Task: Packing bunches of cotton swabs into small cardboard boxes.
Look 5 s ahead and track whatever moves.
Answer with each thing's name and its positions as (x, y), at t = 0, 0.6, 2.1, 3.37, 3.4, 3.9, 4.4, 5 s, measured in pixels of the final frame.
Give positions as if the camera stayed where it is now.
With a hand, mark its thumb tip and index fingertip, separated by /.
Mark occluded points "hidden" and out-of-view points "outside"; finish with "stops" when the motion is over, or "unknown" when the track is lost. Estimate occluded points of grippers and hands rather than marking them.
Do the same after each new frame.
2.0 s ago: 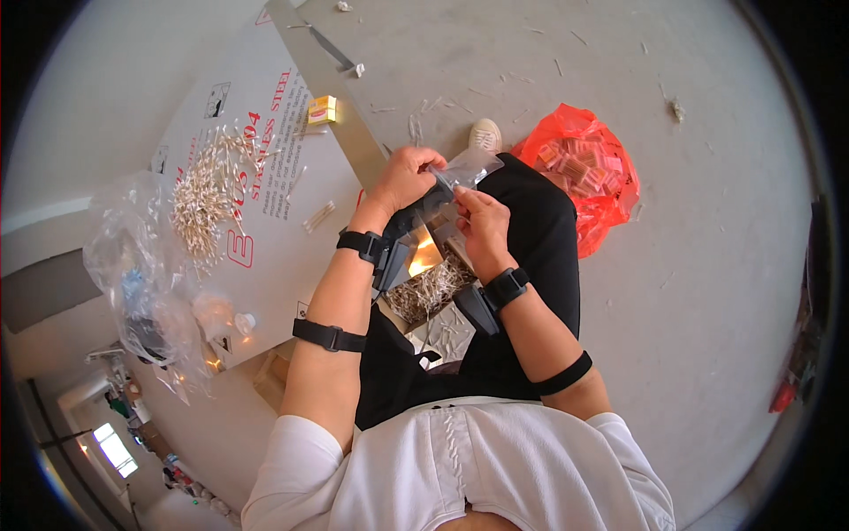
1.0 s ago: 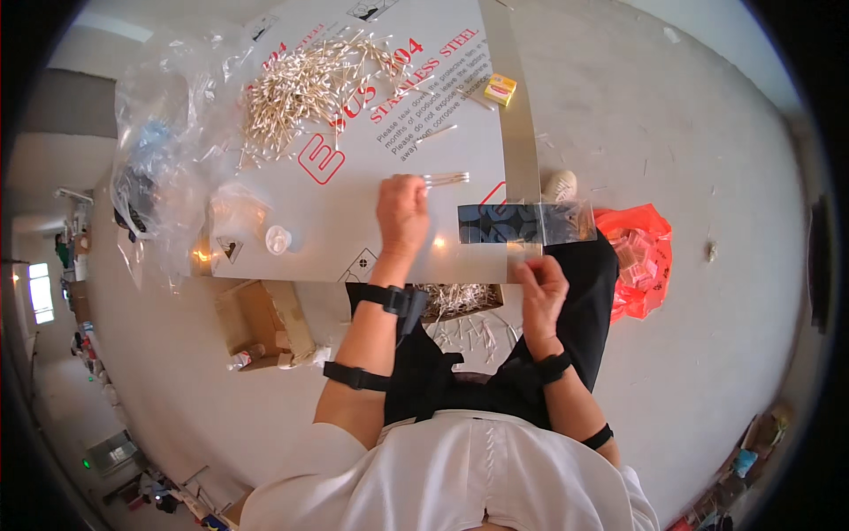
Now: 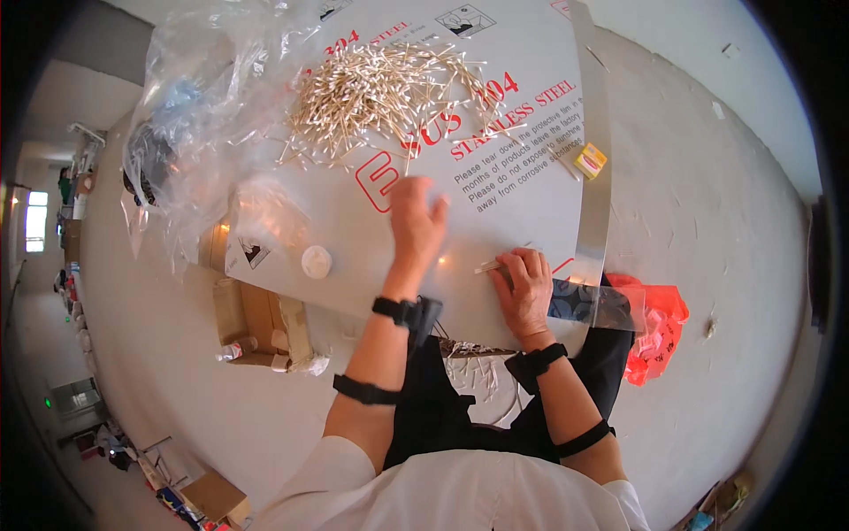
bunch of cotton swabs: hidden (391, 146) (493, 231) (495, 243) (495, 243) (491, 251) (496, 251) (501, 252)
left hand: (443, 197)/(430, 183) (404, 154)/(393, 154) (507, 249)/(494, 201) (508, 263)/(499, 213) (507, 262)/(500, 213) (512, 267)/(506, 223) (517, 268)/(517, 227) (512, 265)/(506, 222)
right hand: (496, 273)/(504, 259) (497, 274)/(504, 262) (524, 226)/(542, 219) (552, 233)/(553, 229) (559, 229)/(560, 225) (508, 225)/(499, 212) (443, 227)/(440, 224) (518, 244)/(515, 234)

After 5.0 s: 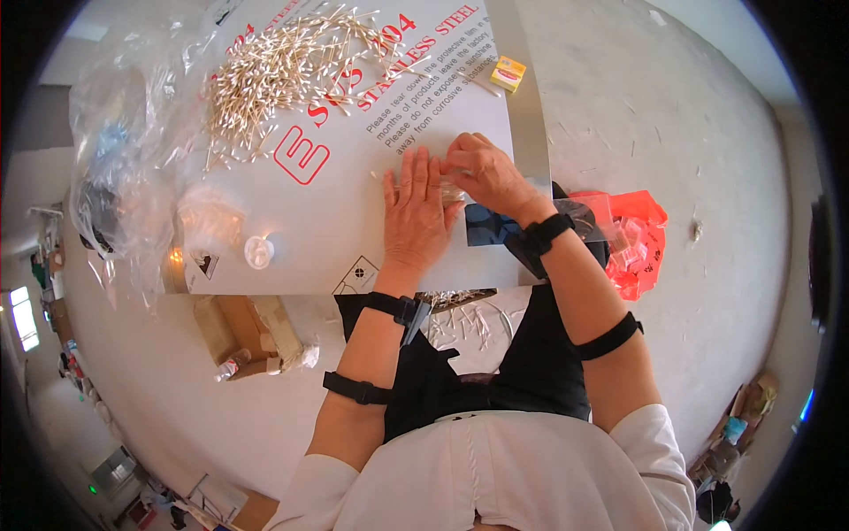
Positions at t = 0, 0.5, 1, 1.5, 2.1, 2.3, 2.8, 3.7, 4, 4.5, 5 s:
bunch of cotton swabs: (438, 190) (431, 189) (427, 184) (440, 194) (434, 206) (440, 210) (462, 203) (442, 187) (444, 190) (468, 209) (486, 213)
left hand: (454, 201)/(434, 158) (428, 199)/(409, 166) (409, 165)/(413, 161) (446, 210)/(442, 176) (445, 219)/(455, 187) (458, 229)/(462, 193) (489, 222)/(465, 168) (369, 179)/(373, 173) (424, 151)/(431, 144) (463, 221)/(461, 181) (495, 231)/(479, 174)
right hand: (453, 177)/(448, 168) (444, 206)/(444, 169) (447, 203)/(442, 183) (463, 198)/(460, 188) (462, 167)/(464, 164) (468, 184)/(464, 179) (510, 187)/(505, 170) (473, 165)/(468, 150) (467, 183)/(465, 174) (486, 211)/(486, 199) (524, 207)/(524, 186)

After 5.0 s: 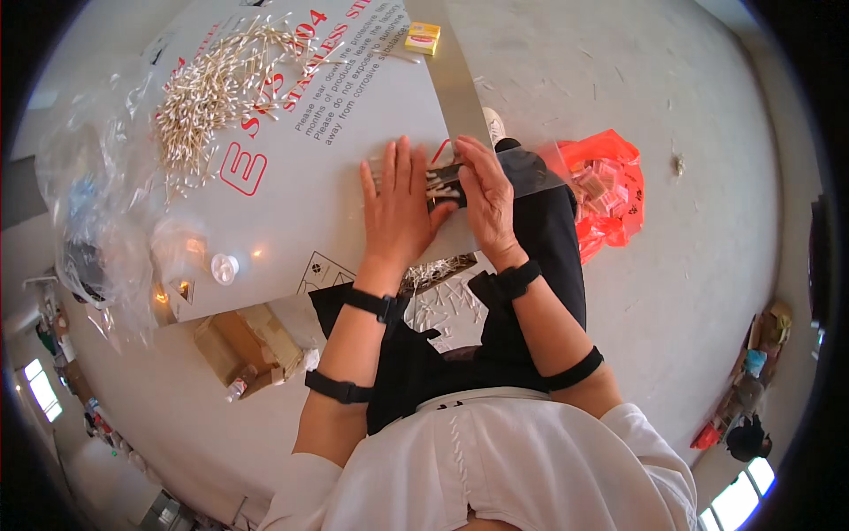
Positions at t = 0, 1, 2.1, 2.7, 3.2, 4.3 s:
bunch of cotton swabs: (427, 183) (409, 181) (438, 192) (444, 187) (436, 193) (436, 192)
left hand: (445, 200)/(413, 145) (359, 200)/(356, 196) (440, 226)/(425, 183) (451, 233)/(434, 174) (393, 193)/(373, 162) (412, 185)/(419, 180)
right hand: (465, 168)/(460, 147) (449, 195)/(451, 191) (466, 195)/(465, 183) (479, 184)/(476, 167) (478, 175)/(473, 154) (452, 166)/(456, 163)

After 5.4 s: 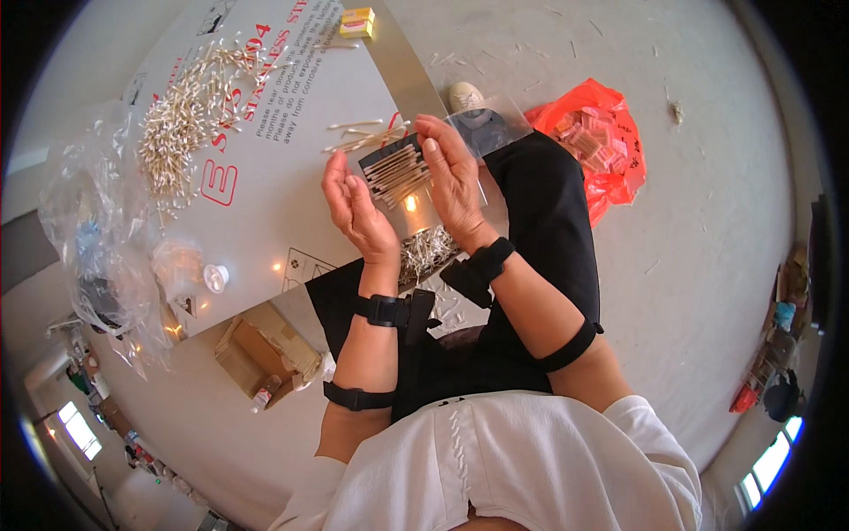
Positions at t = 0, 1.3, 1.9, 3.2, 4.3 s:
left hand: (348, 176)/(342, 152) (443, 211)/(401, 160) (351, 172)/(347, 140) (389, 187)/(387, 169) (377, 158)/(381, 138)
right hand: (427, 140)/(419, 125) (453, 138)/(437, 122) (424, 130)/(410, 115) (435, 163)/(443, 163) (449, 169)/(454, 165)

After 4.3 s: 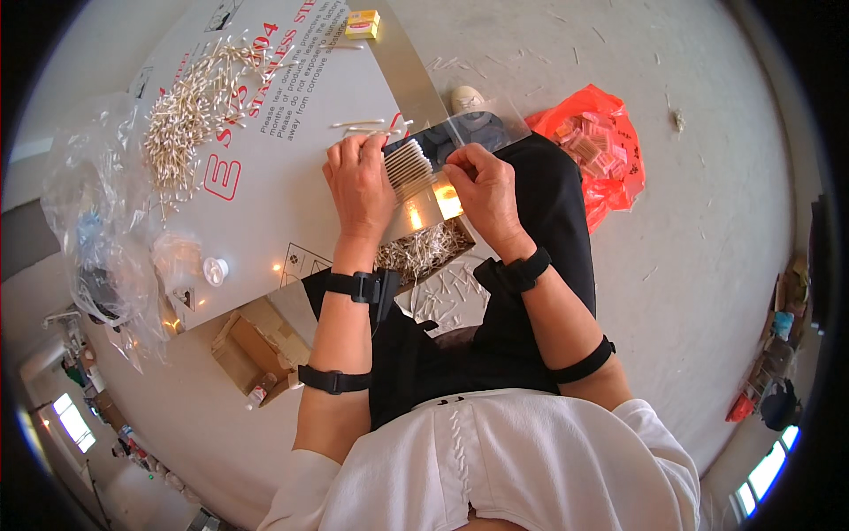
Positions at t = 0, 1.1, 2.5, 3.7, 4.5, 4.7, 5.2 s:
left hand: (379, 157)/(383, 138) (345, 161)/(345, 134) (366, 208)/(344, 185) (432, 200)/(396, 153) (435, 200)/(395, 153) unknown
right hand: (449, 170)/(454, 165) (426, 136)/(412, 120) (458, 196)/(457, 187) (434, 176)/(434, 169) (432, 163)/(429, 158) stops

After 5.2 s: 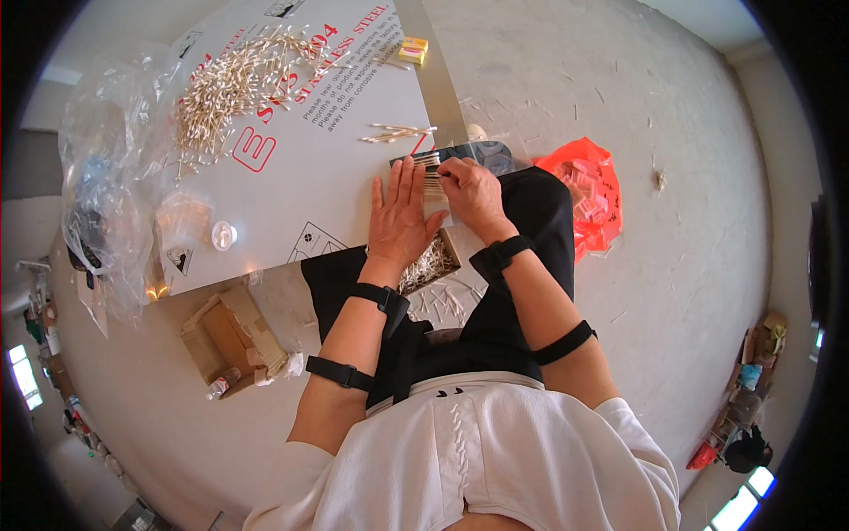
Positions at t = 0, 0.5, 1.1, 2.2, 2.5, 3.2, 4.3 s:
small clear plastic bag: (494, 154) (494, 154) (494, 154) (490, 157) (487, 149) (500, 155) (473, 155)
bunch of cotton swabs: (423, 177) (425, 177) (422, 182) (426, 172) (433, 167) hidden (457, 163)
right hand: (446, 178)/(443, 174) (441, 152)/(437, 150) (436, 167)/(424, 138) (475, 156)/(479, 147) (468, 165)/(479, 163) (460, 159)/(463, 159) (464, 156)/(474, 160)

